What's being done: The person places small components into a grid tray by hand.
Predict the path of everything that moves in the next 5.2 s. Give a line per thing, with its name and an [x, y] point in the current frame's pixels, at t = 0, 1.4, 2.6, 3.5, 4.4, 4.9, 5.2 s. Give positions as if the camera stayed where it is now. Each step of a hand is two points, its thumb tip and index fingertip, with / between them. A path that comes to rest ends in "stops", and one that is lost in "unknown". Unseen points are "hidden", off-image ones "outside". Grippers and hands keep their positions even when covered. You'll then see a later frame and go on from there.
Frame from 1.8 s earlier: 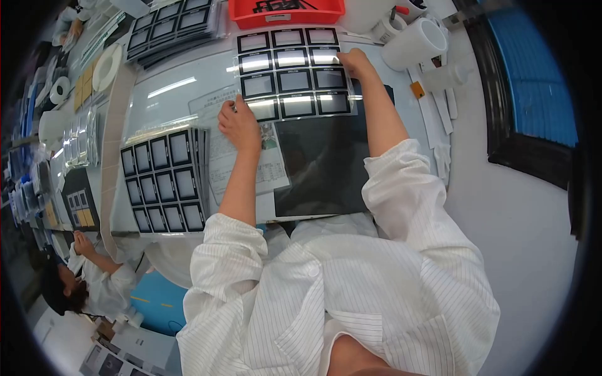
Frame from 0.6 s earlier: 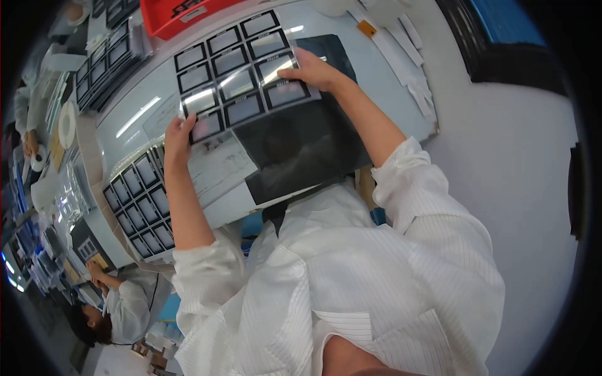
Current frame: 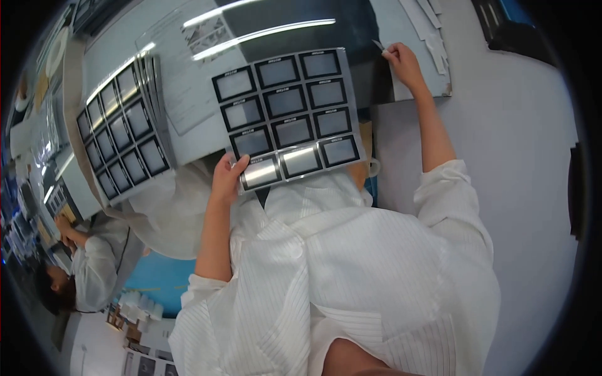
clear sheets with black frame grid: [287, 118] [284, 133] [294, 131] [291, 100] outside hidden outside
small metal blade: [380, 46] hidden hidden [433, 64] stops
left hand: [244, 157]/[244, 156] [256, 149]/[266, 145] [258, 146]/[268, 147] [235, 101]/[216, 105] [86, 15]/[69, 26] [149, 80]/[140, 75] [168, 130]/[156, 126]
right hand: [385, 53]/[389, 50] [256, 143]/[247, 139] [373, 110]/[371, 108] [350, 84]/[368, 64] unknown

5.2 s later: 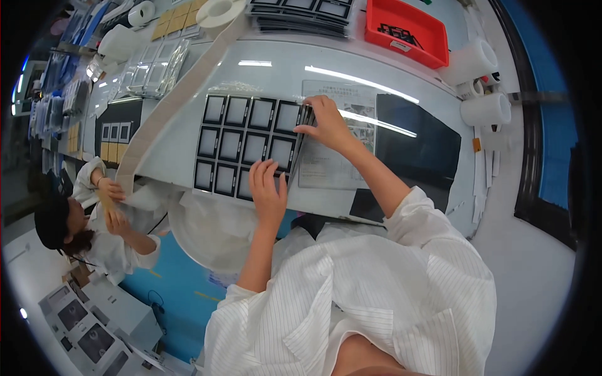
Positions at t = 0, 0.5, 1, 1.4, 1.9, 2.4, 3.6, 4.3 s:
clear sheet with black frame grid: [246, 146] [242, 152] [242, 155] [243, 149] [270, 169] [396, 222] [394, 240] [389, 240]
left hand: [280, 177]/[274, 167] [287, 174]/[279, 166] [202, 168]/[191, 168] [195, 160]/[191, 164] [222, 205]/[227, 204] [360, 216]/[361, 217] [350, 225]/[356, 220] [353, 225]/[357, 218]
right hand: [298, 129]/[307, 104] [282, 116]/[305, 95] [285, 119]/[302, 95] [286, 117]/[306, 88] [346, 119]/[343, 107] [358, 237]/[374, 196] [393, 242]/[378, 209] [399, 242]/[381, 213]

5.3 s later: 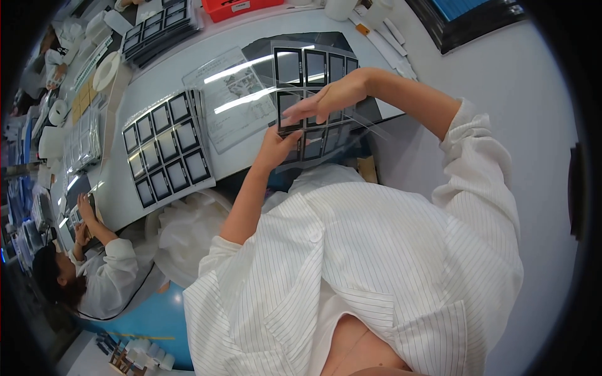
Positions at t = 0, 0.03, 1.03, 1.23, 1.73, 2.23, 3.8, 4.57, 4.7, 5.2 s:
clear sheet with black frame grid: [317, 102] [317, 103] [301, 124] [305, 126] [309, 108] [303, 118] [258, 129] [278, 91] [263, 64] [267, 53]
left hand: [300, 132]/[303, 126] [302, 132]/[305, 127] [271, 141]/[271, 139] [271, 138]/[272, 136] [287, 126]/[291, 119] [279, 132]/[286, 124] [241, 126]/[248, 105] [255, 94]/[249, 76] [238, 96]/[240, 90] [268, 77]/[270, 81]
right hand: [322, 123]/[289, 112] [318, 124]/[284, 113] [367, 215]/[374, 209] [361, 199]/[375, 190] [285, 120]/[284, 93] [284, 100]/[280, 91] [432, 186]/[431, 178] [360, 118]/[329, 108] [322, 63]/[319, 59] [298, 31]/[302, 27]

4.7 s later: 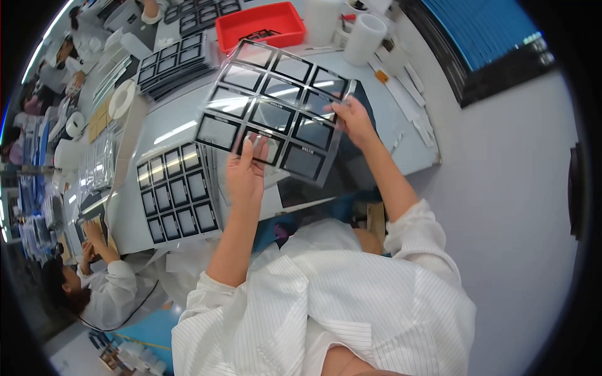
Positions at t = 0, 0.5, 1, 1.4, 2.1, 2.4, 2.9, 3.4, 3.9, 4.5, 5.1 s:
clear sheet with black frame grid: [275, 108] [282, 89] [285, 82] stops
clear sheet with black frame grid: [177, 193] [177, 193] [177, 193] [177, 193] [178, 193] [182, 190] [180, 194] [230, 172] [324, 185] [309, 190] [305, 191]
left hand: [249, 142]/[251, 134] [282, 114]/[284, 118] [235, 176]/[223, 169] [215, 196]/[199, 194] [152, 239]/[147, 242] [157, 239]/[157, 242] [158, 238]/[160, 243] [201, 238]/[206, 238] [291, 224]/[294, 225] [288, 224]/[295, 223] [284, 227]/[290, 218]
right hand: [335, 106]/[332, 100] [314, 65]/[317, 60] [213, 151]/[210, 132] [202, 154]/[204, 131] [199, 143]/[207, 127] [203, 144]/[210, 127] [193, 138]/[208, 131] [276, 111]/[270, 104] [304, 224]/[304, 181] [315, 213]/[327, 204] [314, 211]/[321, 206]

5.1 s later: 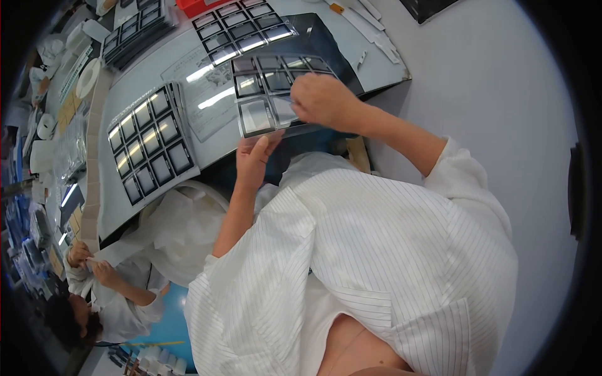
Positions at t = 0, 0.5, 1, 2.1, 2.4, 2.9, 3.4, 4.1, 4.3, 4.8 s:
clear sheet with black frame grid: [282, 92] [290, 102] [297, 113] [285, 123] [253, 136] [249, 101] [253, 90] [233, 33] [237, 37] [237, 40]
left hand: [267, 137]/[272, 127] [291, 133]/[302, 132] [271, 131]/[275, 124] [256, 148]/[263, 134] [198, 154]/[211, 127] [213, 99]/[212, 68] [240, 115]/[220, 80] [198, 66]/[204, 73] [200, 68]/[204, 76] [206, 68]/[204, 79]
right hand: [295, 108]/[301, 100] [286, 85]/[295, 76] [306, 129]/[284, 110] [379, 48]/[340, 42] [458, 85]/[439, 72] [357, 206]/[365, 193] [337, 100]/[308, 103] [264, 15]/[265, 15] [263, 16]/[266, 17] [269, 21]/[277, 13]

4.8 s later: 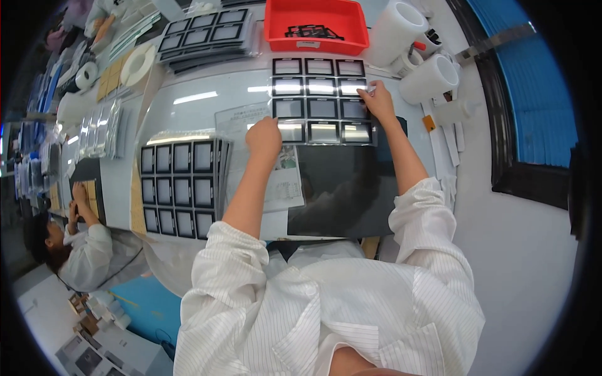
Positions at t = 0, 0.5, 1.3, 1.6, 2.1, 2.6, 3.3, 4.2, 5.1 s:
clear sheet with black frame grid: [179, 188] [179, 188] [182, 190] [182, 189] [176, 195] [180, 203] [182, 204] [174, 211] [321, 261]
left hand: [277, 119]/[271, 128] [227, 188]/[217, 183] [154, 215]/[146, 217] [147, 215]/[146, 219] [149, 213]/[147, 218] [204, 227]/[199, 233] [212, 248]/[215, 245] [204, 246]/[208, 246] [325, 273]/[330, 269]
right hand: [362, 92]/[373, 84] [222, 148]/[226, 130] [218, 148]/[226, 122] [217, 147]/[226, 125] [203, 136]/[214, 130] [224, 171]/[243, 164] [220, 195]/[230, 201] [211, 202]/[212, 186] [321, 282]/[324, 245]

